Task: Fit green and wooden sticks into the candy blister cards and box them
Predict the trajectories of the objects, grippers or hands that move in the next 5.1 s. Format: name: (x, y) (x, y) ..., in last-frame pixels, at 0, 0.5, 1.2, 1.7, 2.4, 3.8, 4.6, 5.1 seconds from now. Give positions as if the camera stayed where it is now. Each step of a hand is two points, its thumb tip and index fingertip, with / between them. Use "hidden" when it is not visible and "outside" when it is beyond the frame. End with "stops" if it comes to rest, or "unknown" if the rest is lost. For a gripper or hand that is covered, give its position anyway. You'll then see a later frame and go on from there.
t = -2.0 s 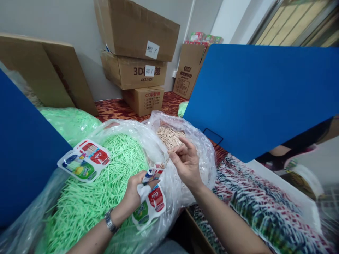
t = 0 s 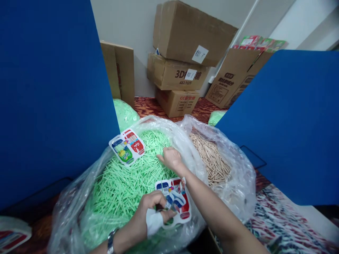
cola and lime printed candy pouch: (174, 199) (172, 194) (168, 184) (166, 180) (164, 176) (159, 167) (155, 168) (128, 146)
bunch of green sticks: hidden (162, 157) (170, 145) (170, 151) (169, 164) hidden hidden hidden
left hand: (173, 210)/(162, 213) (170, 205)/(159, 209) (166, 191)/(157, 196) (165, 188)/(156, 192) (165, 184)/(158, 188) (153, 167)/(158, 164) (161, 171)/(157, 169) (133, 141)/(129, 139)
right hand: (158, 155)/(164, 153) (161, 154)/(163, 155) (168, 142)/(166, 144) unknown

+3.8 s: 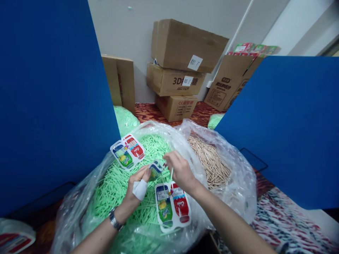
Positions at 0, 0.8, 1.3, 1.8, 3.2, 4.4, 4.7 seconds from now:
cola and lime printed candy pouch: (157, 169) (153, 171) (128, 151) (128, 152) stops
cola and lime printed candy pouch: (173, 205) (173, 205) (173, 205) (174, 203) (181, 178) (194, 184) (194, 185)
left hand: (151, 170)/(156, 167) (158, 174)/(155, 172) (133, 146)/(129, 144) (128, 149)/(118, 140) (170, 176)/(155, 155) (190, 195)/(185, 196) (189, 198)/(183, 199)
right hand: (169, 158)/(163, 159) (165, 155)/(162, 160) (178, 157)/(175, 156) (175, 193)/(178, 182) (183, 171)/(181, 166) (191, 180)/(194, 186) (195, 184)/(191, 187)

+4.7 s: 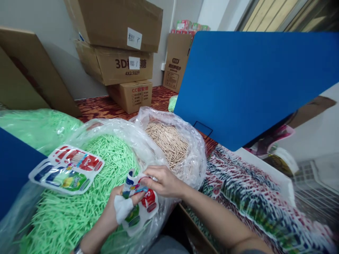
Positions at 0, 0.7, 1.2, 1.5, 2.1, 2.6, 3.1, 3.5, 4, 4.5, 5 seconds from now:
cola and lime printed candy pouch: (137, 186) (137, 187) (138, 187) (138, 187) (137, 188) (144, 178) (141, 179) (142, 181) (143, 181) (143, 181) (134, 184)
bunch of wooden sticks: hidden hidden hidden hidden (176, 154) (174, 140) (157, 152) (156, 156) (156, 157) (156, 159) hidden
left hand: (144, 194)/(140, 197) (144, 195)/(141, 198) (145, 194)/(137, 204) (144, 194)/(137, 202) (143, 194)/(140, 197) (151, 186)/(147, 186) (145, 181)/(143, 188) (142, 183)/(142, 188) (145, 183)/(144, 189) (145, 183)/(143, 190) (143, 184)/(141, 187)
right hand: (142, 181)/(142, 183) (183, 160)/(176, 154) (181, 159)/(177, 155) (181, 158)/(177, 155) (172, 150)/(172, 149) (172, 135)/(172, 134) (152, 152)/(150, 150) (155, 148)/(154, 147) (157, 148)/(156, 148) (157, 150)/(155, 149) (144, 173)/(137, 158)

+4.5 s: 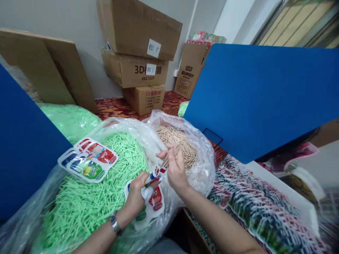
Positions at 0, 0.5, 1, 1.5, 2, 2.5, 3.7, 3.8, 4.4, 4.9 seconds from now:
cola and lime printed candy pouch: (154, 177) (149, 177) (149, 182) (147, 182) (142, 184) (138, 188) (143, 210) (144, 210) (139, 204) (132, 197)
single wooden stick: hidden hidden (180, 155) (176, 149) hidden hidden hidden hidden hidden hidden
left hand: (155, 180)/(152, 187) (154, 180)/(151, 183) (151, 188)/(149, 187) (152, 191)/(150, 186) (148, 188)/(145, 187) (137, 192)/(131, 199) (139, 222)/(129, 229) (139, 222)/(129, 229) (138, 217)/(124, 225) (130, 209)/(121, 216)
right hand: (171, 150)/(168, 149) (158, 169)/(152, 155) (177, 160)/(178, 157) (173, 154)/(180, 142) (156, 176)/(151, 174) (142, 186)/(144, 177) (126, 176)/(126, 175) (126, 176)/(126, 175) (133, 163)/(131, 165) (132, 164)/(132, 167)

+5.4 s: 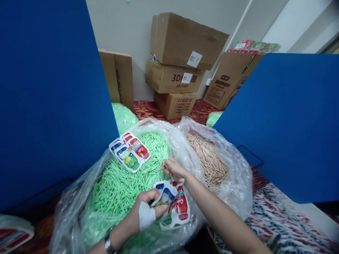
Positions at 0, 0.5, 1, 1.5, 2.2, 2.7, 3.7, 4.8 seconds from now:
cola and lime printed candy pouch: (168, 195) (169, 200) (171, 200) (173, 200) (164, 192) (160, 181) (161, 187) (162, 187)
bunch of green sticks: (166, 165) (164, 161) (165, 158) (162, 167) (171, 152) (183, 151) (180, 166) (183, 167)
left hand: (167, 206)/(156, 209) (167, 211)/(155, 213) (169, 212)/(156, 214) (172, 212)/(158, 213) (162, 196)/(153, 202) (158, 189)/(150, 194) (160, 194)/(155, 198) (161, 195)/(155, 198)

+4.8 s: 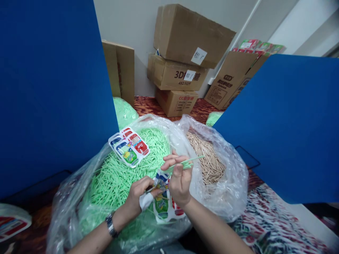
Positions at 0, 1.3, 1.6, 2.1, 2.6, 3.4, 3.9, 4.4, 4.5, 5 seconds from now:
cola and lime printed candy pouch: (160, 183) (158, 185) (160, 181) (162, 181) (162, 182) (158, 182) (152, 174) (148, 172) stops
bunch of green sticks: (183, 164) (179, 174) (186, 185) (188, 179) (182, 164) hidden hidden hidden hidden hidden
left hand: (159, 190)/(154, 193) (157, 189)/(156, 191) (157, 190)/(156, 191) (157, 192)/(156, 191) (158, 191)/(157, 191) (159, 189)/(157, 188) (148, 180)/(147, 178) (144, 177)/(144, 173) stops
right hand: (178, 164)/(174, 164) (178, 174)/(174, 172) (181, 186)/(179, 182) (188, 177)/(185, 174) (185, 160)/(173, 160) (168, 173)/(169, 156) (166, 183)/(164, 182) (179, 177)/(179, 179) (197, 161)/(197, 158) (166, 172)/(162, 169)

